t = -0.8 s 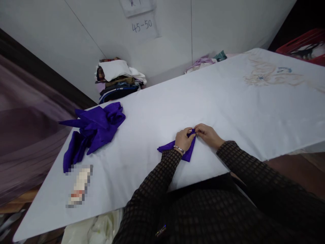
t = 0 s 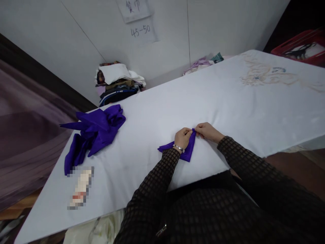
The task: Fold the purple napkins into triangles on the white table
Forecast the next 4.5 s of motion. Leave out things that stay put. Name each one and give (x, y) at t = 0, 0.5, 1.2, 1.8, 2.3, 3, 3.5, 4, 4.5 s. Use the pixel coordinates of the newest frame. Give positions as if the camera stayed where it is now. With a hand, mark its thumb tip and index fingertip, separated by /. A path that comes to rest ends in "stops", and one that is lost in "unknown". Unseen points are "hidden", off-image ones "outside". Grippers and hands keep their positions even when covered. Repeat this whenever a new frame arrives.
left hand: (191, 131)/(192, 132) (194, 134)/(193, 134) (192, 135)/(193, 126) (192, 134)/(192, 124) (183, 142)/(184, 134) (179, 143)/(179, 144) (164, 147)/(166, 146) (159, 148)/(160, 147) (163, 150)/(163, 150)

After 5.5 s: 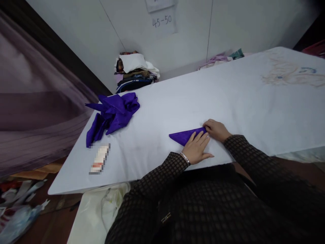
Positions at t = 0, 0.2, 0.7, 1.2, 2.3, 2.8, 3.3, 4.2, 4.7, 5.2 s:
folded purple napkin: (190, 137) (189, 137) (190, 137) (190, 136) (190, 139) (191, 142) (190, 144) (187, 127) stops
left hand: (212, 154)/(209, 137) (212, 152)/(204, 134) (211, 152)/(202, 133) (210, 152)/(202, 132) (179, 145)/(177, 135) (181, 151)/(177, 137) (180, 152)/(178, 139) (174, 131)/(172, 131) (174, 135)/(184, 126) (178, 135)/(185, 128)
right hand: (206, 127)/(203, 127) (206, 127)/(203, 127) (206, 126)/(204, 121) (197, 145)/(196, 129) (207, 138)/(198, 130) (206, 143)/(199, 135) (204, 140)/(200, 137) (201, 126)/(204, 129) (202, 126)/(202, 126) (181, 135)/(179, 124)

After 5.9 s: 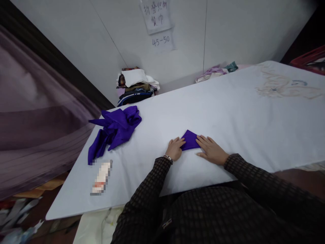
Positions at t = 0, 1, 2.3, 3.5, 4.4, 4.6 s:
right hand: (197, 154)/(195, 140) (197, 154)/(195, 140) (210, 146)/(206, 141) (213, 144)/(209, 141) stops

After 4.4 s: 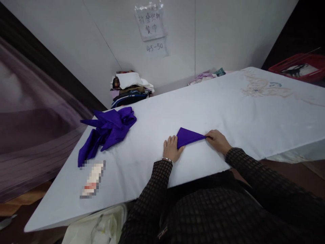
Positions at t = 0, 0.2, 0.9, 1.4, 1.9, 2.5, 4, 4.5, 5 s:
right hand: (207, 137)/(203, 137) (207, 138)/(203, 137) (204, 138)/(203, 136) (185, 148)/(182, 136) (186, 149)/(183, 136) (187, 148)/(183, 138) (186, 148)/(183, 140) stops

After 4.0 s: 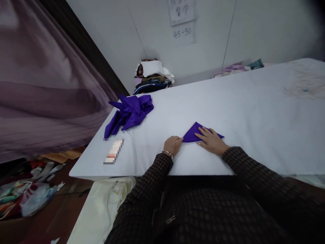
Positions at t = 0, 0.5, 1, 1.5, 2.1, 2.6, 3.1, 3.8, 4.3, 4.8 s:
folded purple napkin: (197, 134) (197, 134) (197, 133) (199, 133) (200, 132) (199, 133) (199, 132) (214, 136) (229, 126) (231, 116)
left hand: (181, 142)/(184, 139) (180, 143)/(184, 140) (197, 140)/(194, 131) (204, 142)/(196, 130) (198, 135)/(197, 131) (194, 134)/(189, 130) (195, 134)/(189, 133) (208, 136)/(204, 131) (215, 126)/(212, 122) (219, 120)/(217, 114)
right hand: (198, 143)/(195, 134) (197, 144)/(194, 135) (198, 144)/(194, 136) (203, 144)/(201, 132) (219, 149)/(215, 138) (214, 136)/(213, 134) (215, 137)/(214, 136) (222, 141)/(214, 134) (236, 130)/(229, 124) (241, 115)/(237, 110)

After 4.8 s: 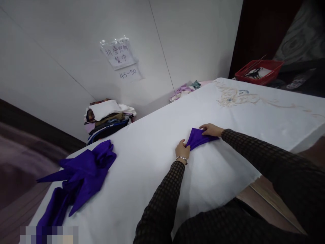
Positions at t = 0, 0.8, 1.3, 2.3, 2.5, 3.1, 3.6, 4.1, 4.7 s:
folded purple napkin: (197, 138) (196, 138) (197, 138) (196, 138) (199, 138) (215, 114) (215, 114) stops
left hand: (188, 146)/(185, 140) (187, 147)/(188, 139) (194, 147)/(195, 145) (193, 148)/(194, 148) stops
right hand: (203, 134)/(199, 130) (207, 141)/(204, 140) (207, 140)/(204, 141) (198, 138)/(196, 131) (198, 140)/(197, 137) (211, 113)/(213, 113) (218, 116)/(218, 114) (216, 126)/(216, 119) (216, 125)/(212, 125)

